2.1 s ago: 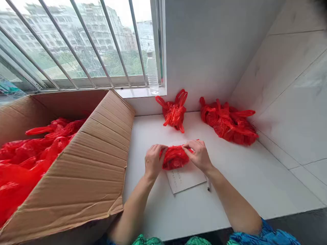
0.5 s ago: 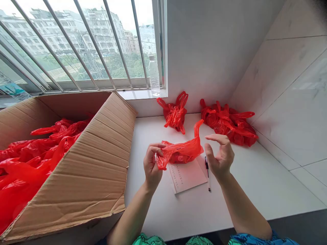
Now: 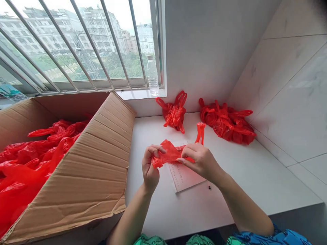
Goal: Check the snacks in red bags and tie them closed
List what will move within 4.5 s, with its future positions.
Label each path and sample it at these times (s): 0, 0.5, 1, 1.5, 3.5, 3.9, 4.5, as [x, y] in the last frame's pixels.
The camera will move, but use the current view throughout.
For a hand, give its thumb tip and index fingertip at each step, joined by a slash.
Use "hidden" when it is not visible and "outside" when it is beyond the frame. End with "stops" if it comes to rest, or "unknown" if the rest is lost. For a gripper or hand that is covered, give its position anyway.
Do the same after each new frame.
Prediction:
red plastic bag of snacks: [175, 153] [173, 154] [179, 153] [179, 154] [182, 152] stops
left hand: [159, 157]/[158, 160] [162, 162]/[159, 163] [158, 157]/[155, 161] [172, 159]/[173, 152] [170, 160]/[169, 147] [169, 163]/[172, 148] [169, 163]/[172, 148]
right hand: [180, 157]/[185, 161] [174, 157]/[177, 159] [179, 165]/[178, 151] [181, 165]/[177, 146] [186, 142]/[183, 145] unknown

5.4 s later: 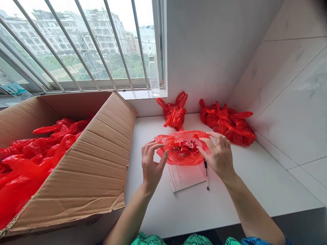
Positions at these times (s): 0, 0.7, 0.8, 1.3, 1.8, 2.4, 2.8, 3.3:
red plastic bag of snacks: [183, 148] [184, 148] [183, 145] [187, 154] [187, 154] [181, 162] stops
left hand: [166, 150]/[164, 147] [152, 140]/[151, 140] [152, 136]/[152, 133] [180, 136]/[187, 133] [183, 140]/[184, 142] [176, 139]/[178, 141] [160, 145]/[157, 139] [180, 155]/[177, 144]
right hand: [202, 144]/[201, 139] [197, 133]/[198, 133] [202, 127]/[202, 127] [176, 139]/[174, 128] [189, 131]/[184, 135] [184, 143]/[189, 146] [197, 154]/[198, 150] [178, 166]/[178, 144]

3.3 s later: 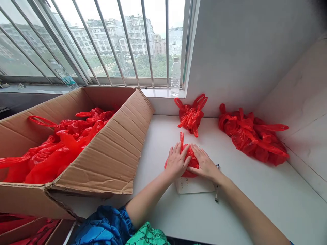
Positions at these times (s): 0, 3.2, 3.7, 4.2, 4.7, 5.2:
red plastic bag of snacks: [193, 122] [193, 122] [191, 121] [193, 138] [189, 153] [186, 153]
left hand: [190, 156]/[189, 145] [184, 179]/[187, 175] [185, 190]/[188, 171] [175, 162]/[179, 156] [184, 154]/[188, 152] [185, 163]/[181, 165]
right hand: [187, 167]/[190, 145] [197, 133]/[196, 133] [195, 116]/[194, 120] [203, 137]/[206, 134] [199, 156]/[194, 154] [198, 164]/[195, 166]

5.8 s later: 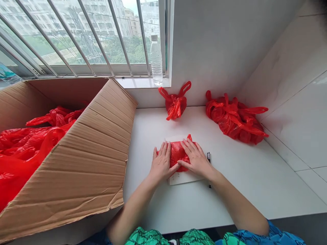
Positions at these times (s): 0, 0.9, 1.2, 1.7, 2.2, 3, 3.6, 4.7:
red plastic bag of snacks: [178, 155] [183, 155] [185, 151] [182, 156] [183, 152] [182, 145] [183, 163] [179, 159]
left hand: [180, 163]/[172, 143] [180, 159]/[180, 148] [177, 154]/[179, 153] [171, 144]/[171, 140] [178, 150]/[174, 143] [170, 148]/[174, 143] [176, 156]/[178, 154] [176, 151]/[178, 141]
right hand: [179, 161]/[180, 144] [193, 155]/[192, 152] [197, 150]/[195, 150] [191, 151]/[192, 153] [191, 145]/[191, 149] [195, 142]/[192, 141] [190, 157]/[190, 156] [181, 151]/[179, 141]

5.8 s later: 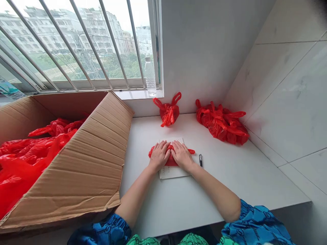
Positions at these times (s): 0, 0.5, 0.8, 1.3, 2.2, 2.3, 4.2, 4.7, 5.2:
red plastic bag of snacks: [171, 156] [174, 164] [174, 165] [174, 165] [172, 159] [172, 158] [84, 124] hidden hidden
left hand: [169, 151]/[171, 144] [174, 162]/[172, 158] [172, 163]/[170, 163] [169, 163]/[169, 159] [172, 160]/[171, 150] [172, 161]/[170, 148] [81, 121]/[75, 120] unknown
right hand: [173, 151]/[172, 144] [182, 159]/[180, 160] [182, 164]/[178, 161] [181, 163]/[177, 160] [179, 159]/[174, 150] [179, 160]/[176, 148] [173, 167]/[172, 169] [172, 159]/[171, 164] [170, 125]/[170, 122]

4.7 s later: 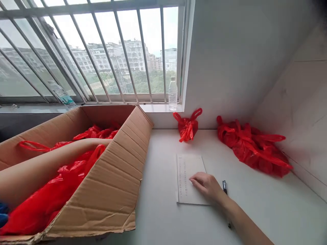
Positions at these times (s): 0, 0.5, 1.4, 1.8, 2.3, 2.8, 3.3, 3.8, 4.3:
red plastic bag of snacks: [188, 129] [187, 129] [195, 156] [196, 171] [190, 167] [191, 165] [194, 167] [192, 166] [198, 174]
right hand: [193, 178]/[191, 184] [191, 139]/[191, 135] [209, 146]/[213, 154] [204, 170]/[207, 175] [195, 173]/[195, 168] [214, 166]/[210, 162] [195, 174]/[194, 172] [216, 163]/[212, 158] [199, 187]/[200, 188]

